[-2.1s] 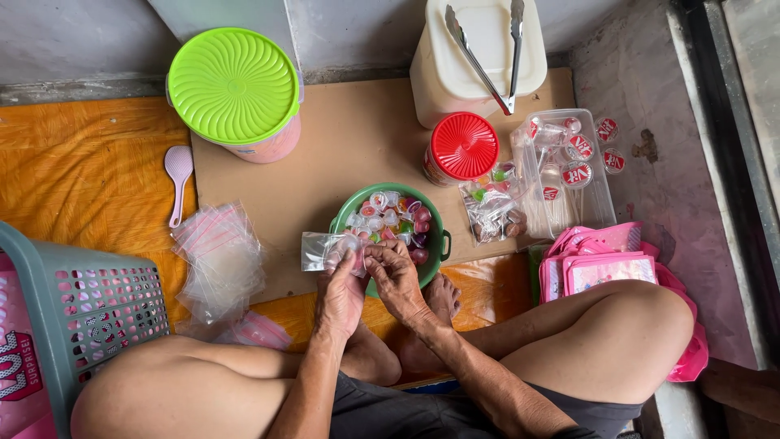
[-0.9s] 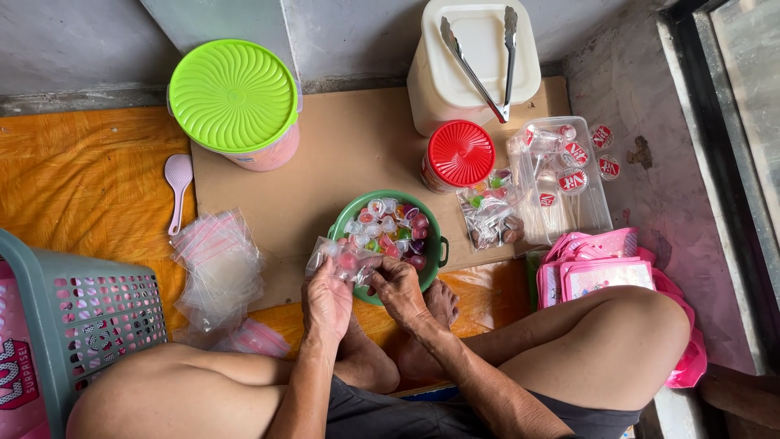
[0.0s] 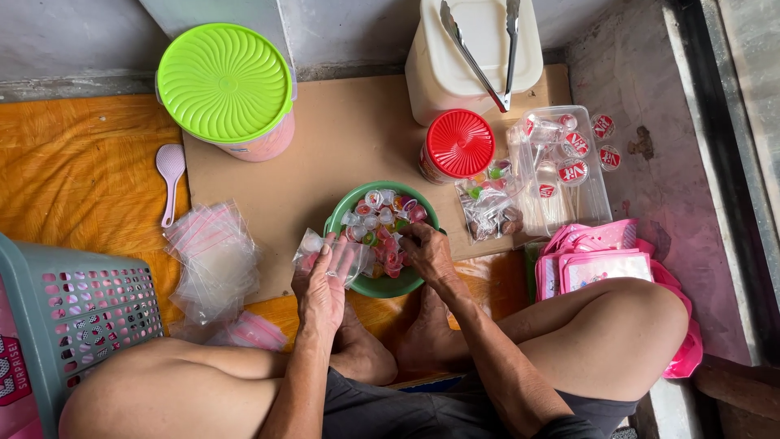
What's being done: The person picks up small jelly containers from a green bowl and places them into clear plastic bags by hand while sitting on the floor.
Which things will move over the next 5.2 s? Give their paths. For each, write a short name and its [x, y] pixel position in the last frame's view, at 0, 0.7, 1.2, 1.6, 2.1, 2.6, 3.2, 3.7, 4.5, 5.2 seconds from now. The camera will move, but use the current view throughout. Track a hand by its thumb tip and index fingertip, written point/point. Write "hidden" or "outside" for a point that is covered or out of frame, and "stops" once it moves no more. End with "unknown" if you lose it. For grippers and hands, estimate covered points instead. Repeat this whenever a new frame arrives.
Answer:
clear plastic zip bag: [329, 256] [322, 260] [316, 261] [321, 261] [327, 257] [326, 256] [323, 257] [329, 258] [365, 249] [381, 270]
green jelly cup: hidden hidden [365, 254] [350, 260] [338, 251] [334, 249] [331, 247] [335, 249] [360, 244] [376, 281]
pink jelly cup: [310, 261] [307, 264] [302, 267] [310, 267] [319, 264] [315, 264] [316, 263] [322, 264] [357, 265] hidden
purple jelly cup: hidden hidden hidden hidden hidden hidden [360, 251] [356, 268] [374, 270] [390, 272]
left hand: [329, 247]/[327, 236] [337, 249]/[312, 242] [328, 246]/[308, 243] [342, 247]/[314, 241] [355, 249]/[324, 242] [349, 250]/[320, 243] [347, 247]/[322, 241] [359, 249]/[326, 241] [347, 251]/[338, 241] [382, 256]/[383, 261]
right hand: [400, 240]/[398, 231] [370, 246]/[369, 243] [376, 255]/[375, 255] [359, 257]/[360, 261] [356, 267]/[348, 264] [399, 209]/[409, 197] [367, 257]/[367, 247] [356, 268]/[351, 261] [389, 245]/[391, 249] [403, 254]/[408, 245]

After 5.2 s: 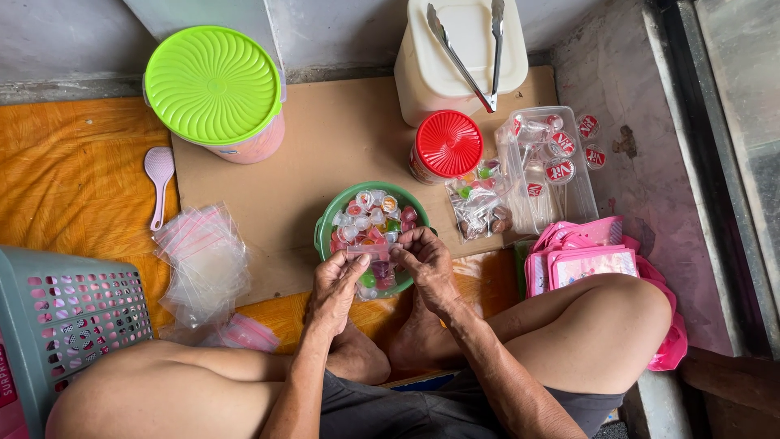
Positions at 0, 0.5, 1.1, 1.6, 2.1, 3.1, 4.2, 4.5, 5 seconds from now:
clear plastic zip bag: [372, 268] [374, 268] [377, 273] [379, 276] [376, 278] [372, 266] [378, 277] [380, 277] [402, 266]
green jelly cup: [367, 279] [367, 279] [372, 282] [375, 284] [370, 284] hidden [369, 287] [373, 286] [402, 259]
purple jelly cup: [380, 270] [381, 268] [386, 274] [386, 277] [384, 275] [383, 275] [385, 285] [388, 282] [400, 279]
left hand: [372, 254]/[374, 258] [374, 253]/[375, 259] [381, 257]/[382, 264] [382, 258]/[385, 264] [379, 258]/[382, 261] [361, 258]/[347, 248] [371, 260]/[360, 252] [373, 259]/[365, 253] [415, 266]/[391, 245]
right hand: [393, 252]/[398, 243] [391, 254]/[400, 241] [385, 257]/[394, 245] [383, 260]/[389, 248] [388, 260]/[395, 250] [388, 263]/[397, 252] [392, 271]/[403, 280] [402, 270]/[427, 274] [417, 255]/[418, 262]

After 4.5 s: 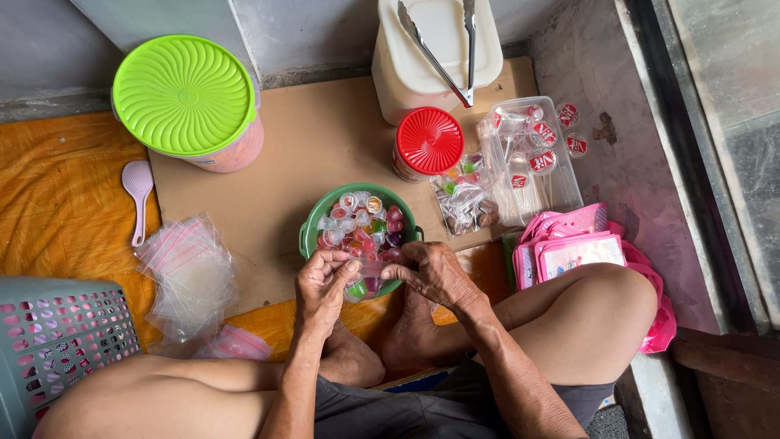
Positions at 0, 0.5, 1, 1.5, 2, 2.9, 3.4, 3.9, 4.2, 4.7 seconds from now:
clear plastic zip bag: [367, 278] [388, 265] [383, 273] [398, 252] [466, 204] stops
clear plastic zip bag: hidden hidden hidden hidden hidden hidden hidden [189, 372] [118, 360] [360, 319]
green jelly cup: [356, 288] [384, 259] [382, 262] [408, 245] hidden hidden hidden hidden hidden hidden
purple jelly cup: [372, 283] [383, 279] [394, 276] hidden hidden hidden hidden hidden hidden hidden
left hand: [355, 260]/[348, 255] [397, 265]/[373, 245] [389, 273]/[368, 244] [390, 256]/[345, 240] [366, 255]/[340, 241] outside [218, 378]/[185, 371] [167, 378]/[169, 374] [70, 371]/[75, 350] [365, 284]/[362, 292]
right hand: [384, 271]/[409, 272] [399, 254]/[401, 261] [398, 248]/[397, 256] [414, 246]/[416, 245] [489, 180]/[493, 191] [377, 298]/[381, 275] [389, 281]/[392, 270] [381, 281]/[382, 273] [371, 255]/[370, 252] [381, 294]/[403, 305]

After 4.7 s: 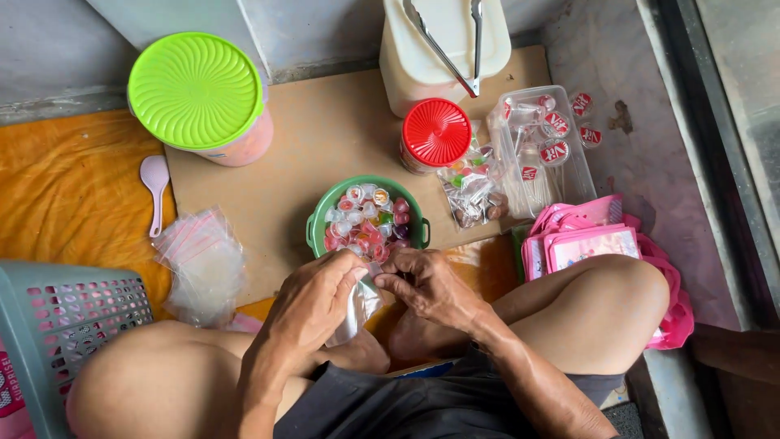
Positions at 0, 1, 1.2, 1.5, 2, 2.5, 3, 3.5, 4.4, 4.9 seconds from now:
clear plastic zip bag: [355, 305] [355, 285] [362, 281] [355, 248] [317, 285] [298, 276] [290, 271] [309, 268] [288, 260] [307, 259]
pink jelly cup: hidden hidden hidden hidden hidden hidden [368, 255] [341, 277] [307, 259] [323, 268]
clear white jelly cup: hidden hidden hidden hidden hidden hidden hidden hidden [347, 231] [342, 261]
left hand: [359, 270]/[357, 278] [345, 282]/[342, 276] [346, 273]/[344, 269] [371, 271]/[338, 262] [317, 264]/[330, 266] [284, 255]/[297, 254] [284, 247]/[299, 249] [309, 244]/[317, 239] [279, 238]/[294, 236] [305, 238]/[313, 232]
right hand: [375, 281]/[398, 292] [365, 279]/[377, 285] [362, 284]/[373, 271] [373, 267]/[378, 254] [342, 297]/[358, 274] [365, 230]/[373, 229] [362, 257]/[362, 260] [339, 267]/[342, 270] [344, 239]/[346, 222] [336, 272]/[340, 266]

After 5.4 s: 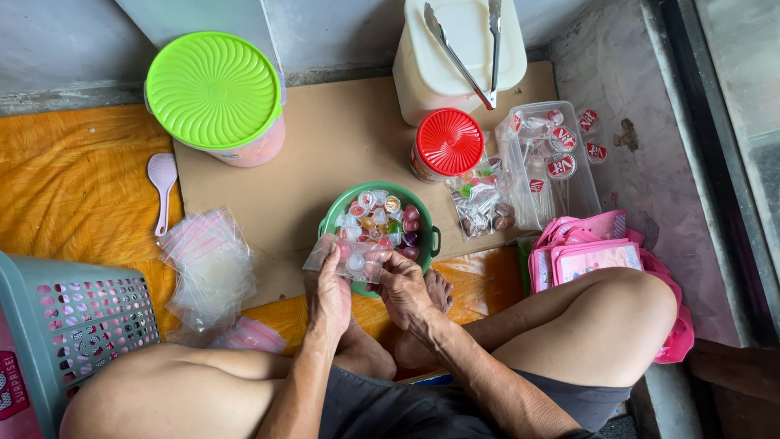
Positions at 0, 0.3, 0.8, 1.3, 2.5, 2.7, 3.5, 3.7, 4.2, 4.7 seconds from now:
pink jelly cup: [341, 252] [340, 247] [317, 243] [310, 245] [312, 250] [313, 251] [324, 246] [328, 246] [323, 246] [322, 243]
clear white jelly cup: [355, 262] [354, 255] [337, 246] [315, 262] hidden hidden hidden hidden hidden hidden
purple jelly cup: hidden hidden hidden hidden hidden hidden [376, 259] [369, 265] [356, 267] [340, 249]
left hand: [335, 244]/[333, 234] [341, 242]/[344, 239] [331, 244]/[323, 237] [348, 251]/[317, 239] [345, 246]/[321, 246] [347, 247]/[323, 246] [360, 248]/[330, 238] [366, 251]/[334, 236] [360, 249]/[331, 242] [360, 246]/[333, 236]
right hand: [361, 270]/[365, 257] [365, 273]/[364, 273] [377, 261]/[370, 254] [404, 239]/[411, 234] [406, 259]/[404, 254] [399, 258]/[399, 249] [382, 247]/[386, 255] [376, 254]/[379, 261] [359, 265]/[363, 260] [356, 260]/[371, 254]

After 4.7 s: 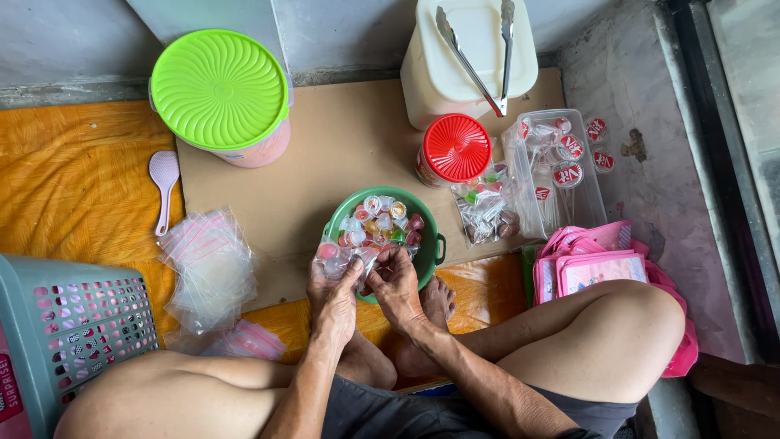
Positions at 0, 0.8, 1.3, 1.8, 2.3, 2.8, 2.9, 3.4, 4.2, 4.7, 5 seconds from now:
clear plastic zip bag: [346, 260] [332, 255] [334, 258] [332, 258] [341, 260] [341, 262] [348, 262] [393, 287] [397, 271] stops
pink jelly cup: [327, 250] [311, 246] [311, 249] [314, 248] [320, 249] [319, 251] [324, 255] hidden hidden hidden hidden
purple jelly cup: [345, 256] [333, 250] [333, 252] [338, 253] [342, 254] [341, 252] [346, 253] [391, 302] hidden hidden hidden
orange jelly cup: hidden hidden [378, 279] [366, 257] [366, 274] [354, 271] [360, 270] [407, 295] [410, 282] hidden hidden
left hand: [366, 255]/[338, 243] [344, 253]/[325, 238] [342, 253]/[325, 242] [350, 254]/[328, 242] [368, 258]/[334, 238] [353, 259]/[329, 244] [348, 261]/[331, 244] [402, 282]/[399, 263] [404, 270]/[390, 247] [413, 275]/[400, 250] [403, 271]/[391, 253]
right hand: [361, 267]/[375, 262] [382, 284]/[381, 280] [376, 284]/[386, 278] [370, 265]/[374, 257] [362, 271]/[360, 275] [368, 265]/[373, 276] [375, 262]/[381, 278] [404, 279]/[407, 273] [419, 265]/[427, 252] [412, 268]/[417, 257] [411, 272]/[417, 261]

